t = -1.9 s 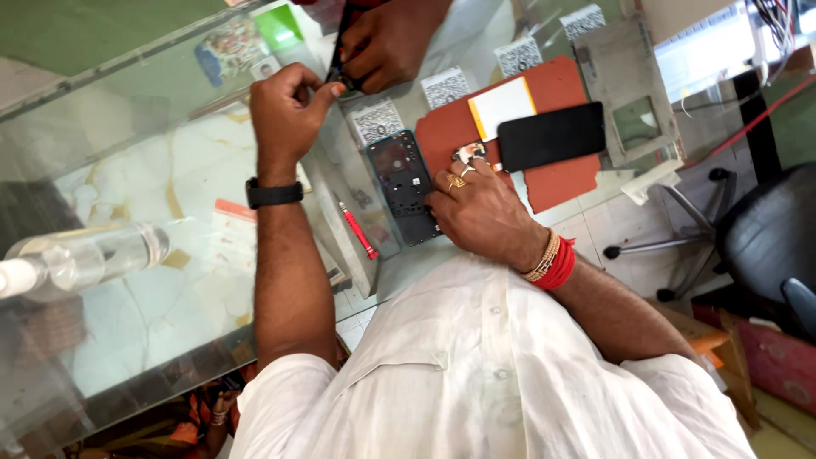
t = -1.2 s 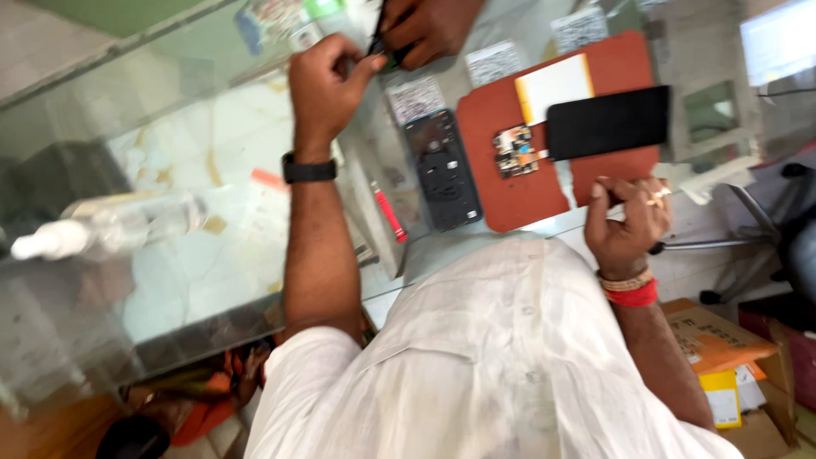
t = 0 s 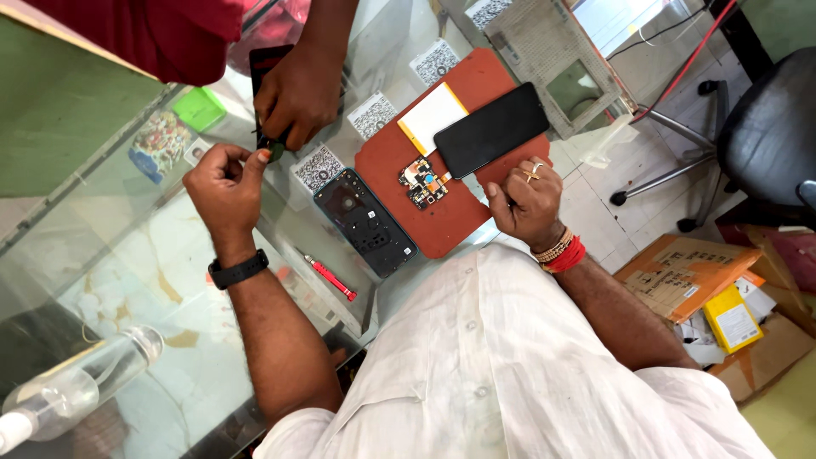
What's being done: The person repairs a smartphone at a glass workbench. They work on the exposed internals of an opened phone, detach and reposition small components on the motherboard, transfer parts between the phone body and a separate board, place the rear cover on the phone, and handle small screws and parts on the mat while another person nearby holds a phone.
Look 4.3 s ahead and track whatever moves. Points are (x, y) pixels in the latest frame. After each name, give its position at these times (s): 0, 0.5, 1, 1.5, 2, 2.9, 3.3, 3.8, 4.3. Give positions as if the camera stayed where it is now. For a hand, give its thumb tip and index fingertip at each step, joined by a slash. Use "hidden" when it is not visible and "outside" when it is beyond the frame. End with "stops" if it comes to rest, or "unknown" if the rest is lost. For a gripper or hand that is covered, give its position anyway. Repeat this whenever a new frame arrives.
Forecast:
left hand: (266, 146)/(250, 162) (266, 146)/(249, 162) (268, 142)/(249, 159) (267, 143)/(250, 159) (269, 142)/(251, 158) (261, 146)/(254, 158) (257, 149)/(257, 149) (251, 154)/(256, 150) (256, 149)/(256, 149)

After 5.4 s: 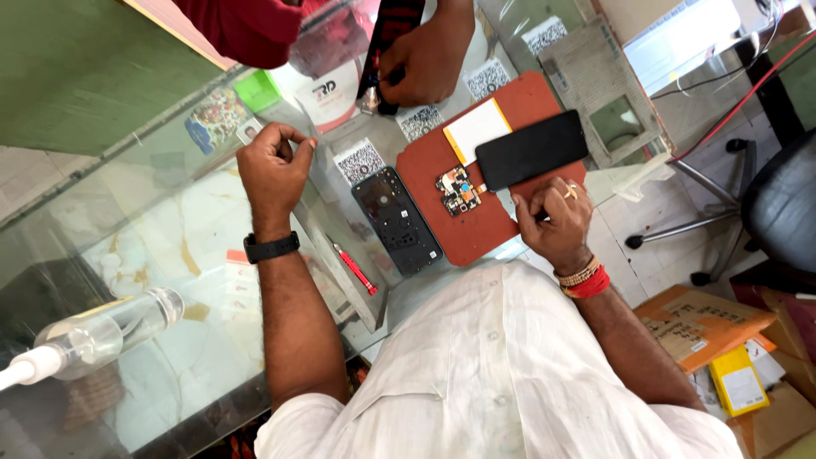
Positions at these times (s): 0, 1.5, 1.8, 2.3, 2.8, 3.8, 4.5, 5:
left hand: (312, 136)/(301, 141) (308, 136)/(299, 139) (308, 138)/(299, 141) (310, 132)/(300, 139) (308, 127)/(298, 137) (288, 103)/(279, 127) (292, 93)/(284, 118) (285, 98)/(275, 123)
right hand: (516, 196)/(540, 213) (525, 221)/(553, 212) (522, 225)/(554, 213) (516, 228)/(544, 241) (513, 210)/(541, 226) (506, 195)/(534, 206) (509, 199)/(534, 208) (553, 184)/(552, 198)

